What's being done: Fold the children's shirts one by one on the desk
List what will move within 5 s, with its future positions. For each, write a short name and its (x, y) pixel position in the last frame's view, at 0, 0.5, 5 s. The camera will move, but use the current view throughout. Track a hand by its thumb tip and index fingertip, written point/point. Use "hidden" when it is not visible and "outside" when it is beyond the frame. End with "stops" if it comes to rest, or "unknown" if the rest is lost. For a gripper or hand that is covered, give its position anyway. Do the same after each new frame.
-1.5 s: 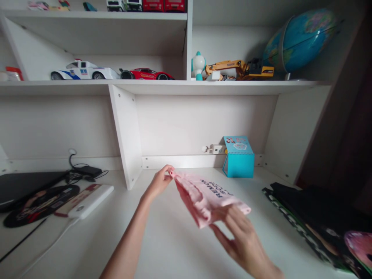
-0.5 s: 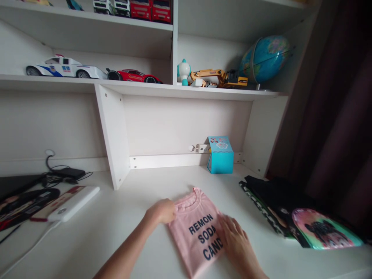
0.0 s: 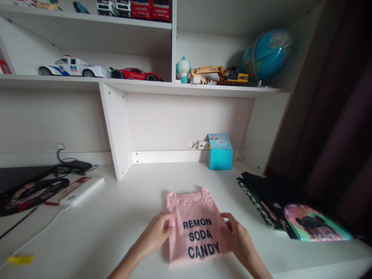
pink T-shirt with lettering: (196, 228) (223, 237) (38, 231)
green and charcoal striped T-shirt: (259, 206) (259, 206) (236, 194)
left hand: (173, 227)/(177, 216) (196, 234)/(196, 219) (108, 230)/(99, 218)
right hand: (225, 226)/(220, 218) (238, 221)/(228, 211) (229, 202)/(230, 206)

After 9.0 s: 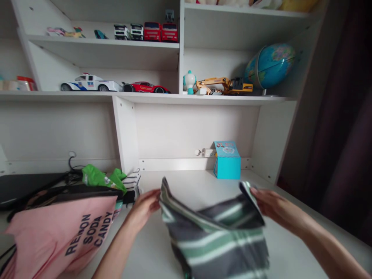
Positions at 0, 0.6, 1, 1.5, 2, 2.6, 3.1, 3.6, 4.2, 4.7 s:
green and charcoal striped T-shirt: (218, 239) (207, 187) (215, 199) (215, 201) (204, 209) (194, 216) (196, 215) (197, 217) (199, 220) (203, 227)
left hand: (162, 191)/(164, 192) (178, 181)/(180, 179) (203, 223)/(198, 199) (188, 203)/(193, 206) unknown

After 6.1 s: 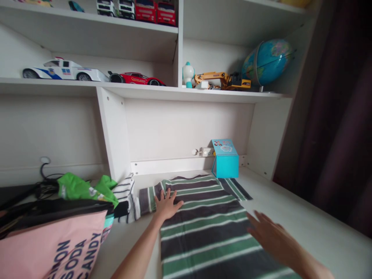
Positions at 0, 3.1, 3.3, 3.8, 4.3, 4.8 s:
green and charcoal striped T-shirt: (206, 225) (218, 220) (215, 219) (213, 217) (215, 217) (210, 218)

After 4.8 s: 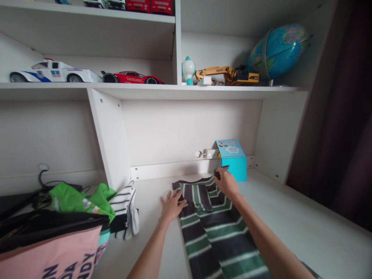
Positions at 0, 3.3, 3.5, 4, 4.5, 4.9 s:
green and charcoal striped T-shirt: (218, 231) outside (233, 254) (218, 236) (220, 190) (226, 241)
right hand: (216, 178)/(215, 176) outside (236, 208)/(236, 209) (220, 196)/(222, 195) (239, 171)/(238, 166) (248, 234)/(234, 228)

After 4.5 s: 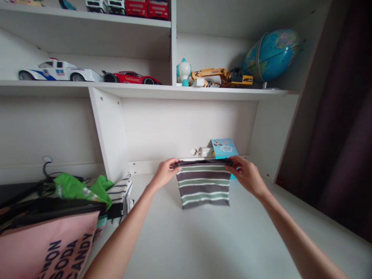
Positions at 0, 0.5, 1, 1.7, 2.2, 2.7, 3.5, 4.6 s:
green and charcoal striped T-shirt: (204, 183) (207, 230) (219, 251) (265, 239) hidden hidden (324, 253) (324, 253)
white shirt with thin black stripes: (120, 198) (120, 198) (120, 198) (120, 198) (120, 198) (120, 198) hidden (210, 230)
left hand: (181, 168)/(181, 165) (178, 222)/(185, 214) (190, 220)/(189, 229) (176, 218)/(179, 210) (176, 220)/(180, 214) (169, 214)/(173, 209) unknown
right hand: (225, 167)/(225, 163) (228, 222)/(217, 217) (224, 252)/(217, 254) (267, 244)/(258, 225) unknown

